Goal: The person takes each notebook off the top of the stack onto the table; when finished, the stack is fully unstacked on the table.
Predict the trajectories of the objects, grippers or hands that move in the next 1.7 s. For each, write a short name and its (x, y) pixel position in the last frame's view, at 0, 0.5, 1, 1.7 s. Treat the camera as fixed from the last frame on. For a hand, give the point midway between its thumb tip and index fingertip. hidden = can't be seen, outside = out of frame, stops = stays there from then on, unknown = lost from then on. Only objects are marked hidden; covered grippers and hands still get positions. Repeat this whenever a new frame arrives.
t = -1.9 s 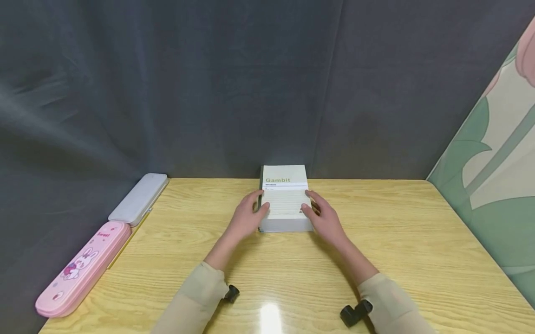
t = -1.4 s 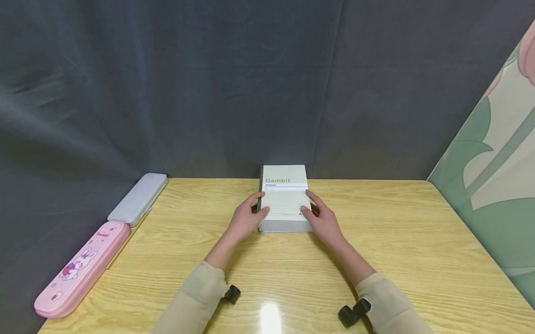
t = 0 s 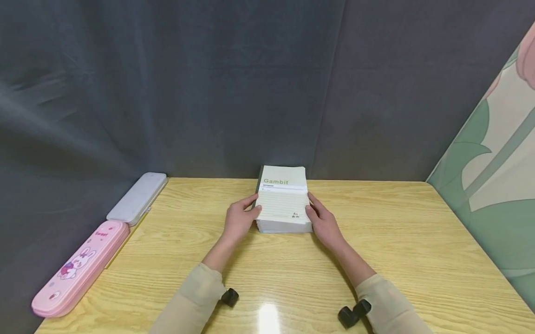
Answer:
cream Gambit notebook: (281, 193) (275, 195) (263, 196) (235, 198)
left hand: (265, 199) (258, 201) (245, 205) (217, 207)

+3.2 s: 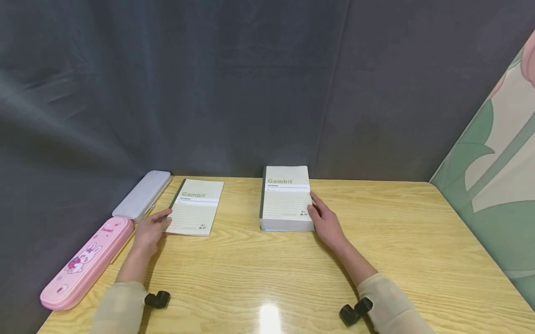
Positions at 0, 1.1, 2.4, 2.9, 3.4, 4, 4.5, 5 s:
cream Gambit notebook: (193, 207) (181, 207) stops
left hand: (176, 214) (161, 215) (168, 207) (205, 204) (231, 205) (259, 202) (274, 201) (273, 201)

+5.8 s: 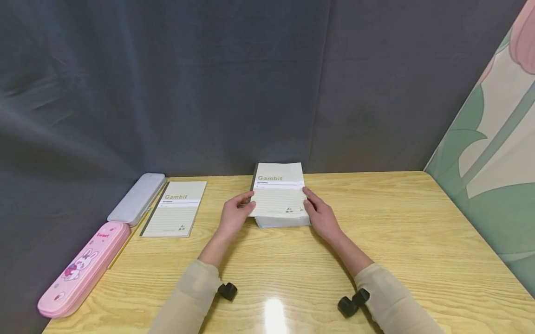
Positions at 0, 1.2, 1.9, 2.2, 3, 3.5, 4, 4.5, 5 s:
cream Gambit notebook: (274, 190) (244, 195) (229, 202) (226, 204) stops
left hand: (260, 197) (229, 206) (214, 211) (211, 214) (210, 215) (217, 212) (259, 202) (265, 202) (259, 208)

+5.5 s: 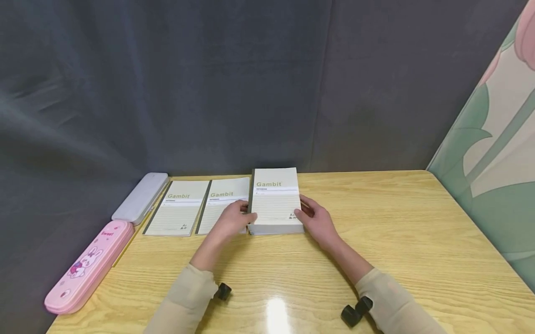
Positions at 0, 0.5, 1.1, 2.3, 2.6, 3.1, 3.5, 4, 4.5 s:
cream Gambit notebook: (275, 196) (276, 195) (279, 197) (324, 197) (330, 202) stops
left hand: (259, 209) (255, 196) (256, 198) stops
right hand: (303, 202) (304, 202) (306, 203) (353, 210) (358, 212) (355, 213) (356, 213) (354, 212) (349, 217)

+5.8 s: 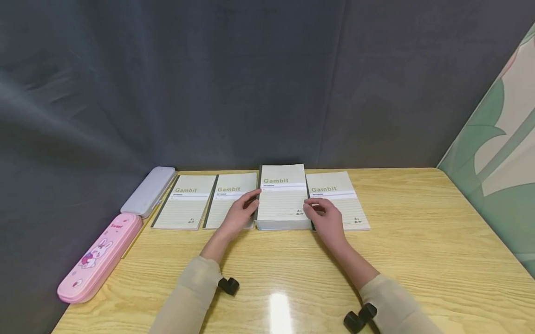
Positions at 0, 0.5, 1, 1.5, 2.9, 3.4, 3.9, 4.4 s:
cream Gambit notebook: (283, 192) (282, 191) (286, 193) (298, 197) (363, 199) (372, 199) (387, 198) (385, 197)
right hand: (311, 204) (308, 206) (314, 204) (330, 206) (396, 211) (408, 211) (424, 210) (422, 207)

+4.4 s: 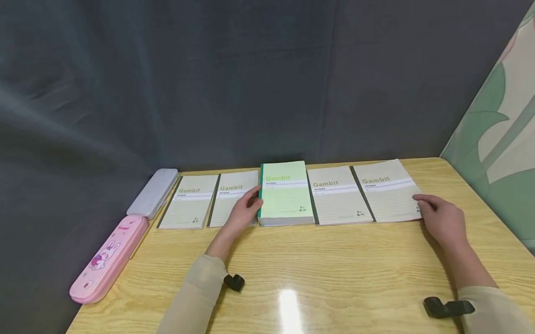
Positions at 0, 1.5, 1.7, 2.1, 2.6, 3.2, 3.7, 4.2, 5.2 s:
green Gambit notebook: (284, 189) (284, 189) (284, 189) (285, 189) (288, 192) (304, 192) (340, 194) (371, 196) (426, 194)
right hand: (425, 199) (310, 200) (310, 200) (312, 200) (317, 200) (337, 200) (372, 204) (402, 206) (468, 202)

